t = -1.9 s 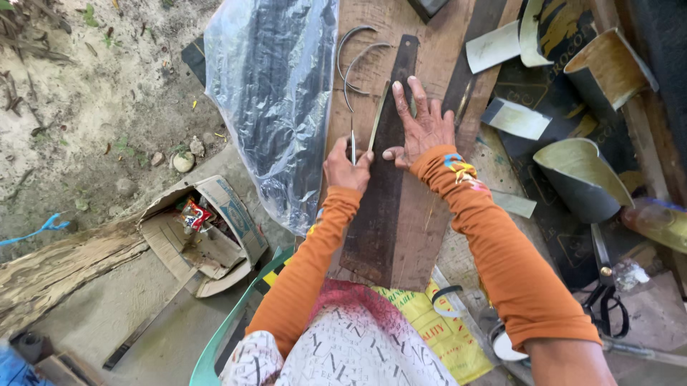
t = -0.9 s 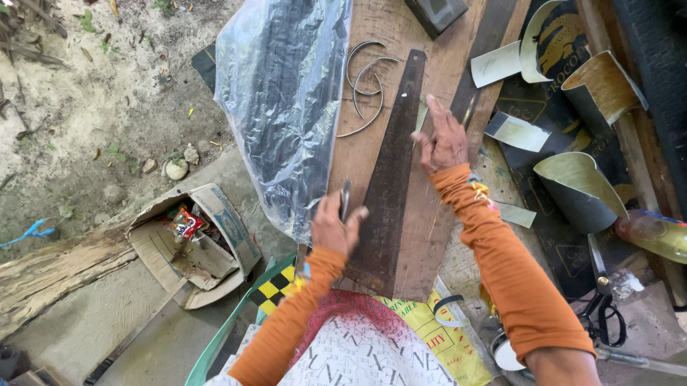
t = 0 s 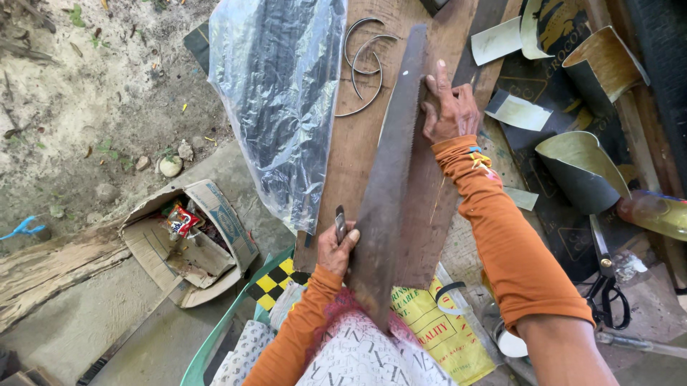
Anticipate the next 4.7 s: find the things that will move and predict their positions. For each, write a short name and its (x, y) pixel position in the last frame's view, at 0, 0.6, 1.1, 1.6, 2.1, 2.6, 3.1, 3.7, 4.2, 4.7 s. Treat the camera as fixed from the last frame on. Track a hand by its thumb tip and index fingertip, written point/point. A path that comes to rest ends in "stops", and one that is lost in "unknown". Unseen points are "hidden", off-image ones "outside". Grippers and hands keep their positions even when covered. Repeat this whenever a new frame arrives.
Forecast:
dark hand saw blade: (388, 177) (389, 184) (390, 168) (390, 163) (391, 164) (391, 163) (392, 162) (391, 164) (390, 163) (390, 154)
small metal knife: (340, 223) (343, 233) (346, 217) (348, 215) (348, 215) (348, 211) (348, 211) (348, 210) (348, 211) (343, 163)
pale green rectangular sheet piece: (408, 106) (392, 112) (391, 107) (389, 109) (389, 111) (390, 110) (389, 110) (388, 112) (387, 105) (387, 105)
left hand: (355, 235)/(353, 231) (353, 236)/(348, 232) (355, 222)/(350, 218) (358, 218)/(352, 216) (359, 218)/(352, 216) (358, 219)/(351, 215) (359, 220)/(352, 215) (358, 217)/(352, 216) (359, 217)/(352, 214) (348, 167)/(349, 169)
right hand: (428, 108)/(438, 63) (431, 106)/(433, 58) (430, 104)/(414, 75) (430, 103)/(414, 79) (430, 102)/(417, 79) (430, 103)/(417, 80) (430, 106)/(411, 80) (427, 110)/(410, 82) (389, 151)/(421, 81) (389, 149)/(412, 72)

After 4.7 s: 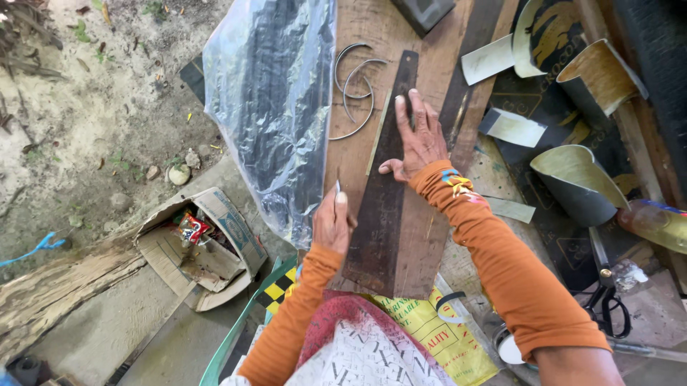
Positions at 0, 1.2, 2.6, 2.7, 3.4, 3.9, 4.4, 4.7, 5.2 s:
small metal knife: (337, 189) (385, 98) (376, 121) (383, 100) (383, 98) (375, 138) (366, 167) (361, 185) (389, 93)
left hand: (342, 194)/(344, 193) (381, 108)/(383, 109) (376, 134)/(379, 124) (383, 109)/(386, 97) (380, 107)/(382, 105) (373, 150)/(374, 146) (368, 175)/(370, 176) (358, 200)/(364, 194) (389, 104)/(392, 99)

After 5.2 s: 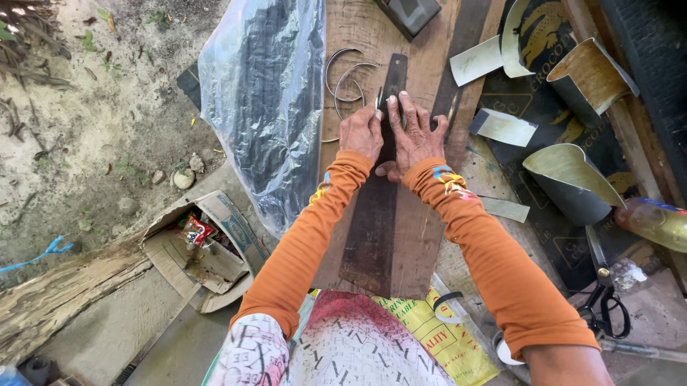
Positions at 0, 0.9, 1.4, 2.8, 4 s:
dark hand saw blade: (377, 187) (377, 187) (377, 187) (377, 187) (355, 213)
small metal knife: (379, 100) (376, 108) (342, 166) (352, 247) (320, 259)
thin curled strip: hidden hidden (368, 148) (349, 98) (335, 86)
left hand: (379, 111)/(382, 106) (375, 127)/(375, 125) (367, 177)/(345, 174) (368, 263)/(349, 254) (334, 261)/(338, 259)
right hand: (384, 179)/(394, 99) (386, 176)/(393, 100) (380, 177)/(394, 97) (376, 133)/(377, 101) (425, 110)/(443, 94)

